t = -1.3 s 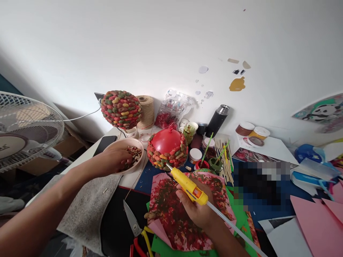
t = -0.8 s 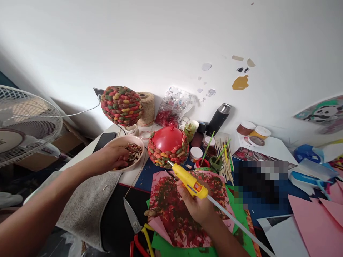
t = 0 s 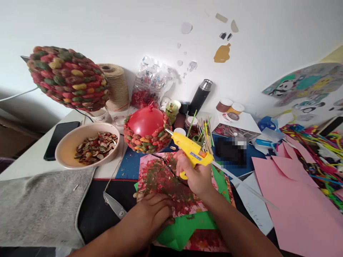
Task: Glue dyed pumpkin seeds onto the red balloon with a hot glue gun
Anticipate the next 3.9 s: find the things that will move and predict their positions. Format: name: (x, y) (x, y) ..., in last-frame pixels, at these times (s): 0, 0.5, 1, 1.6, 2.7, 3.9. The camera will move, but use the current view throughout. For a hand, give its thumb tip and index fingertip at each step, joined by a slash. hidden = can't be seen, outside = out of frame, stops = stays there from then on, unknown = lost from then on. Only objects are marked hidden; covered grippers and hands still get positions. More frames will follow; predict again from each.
yellow hot glue gun: (190, 149) (192, 141) (204, 142) (194, 140) outside (184, 152)
left hand: (174, 218)/(175, 217) (169, 199)/(170, 202) (194, 240)/(192, 234) (205, 253)/(202, 250) (222, 226)/(209, 226) (167, 160)/(162, 169)
right hand: (180, 154)/(176, 161) (182, 147)/(176, 153) (195, 144)/(190, 152) (183, 146)/(181, 153) (257, 123)/(219, 99) (168, 158)/(167, 160)

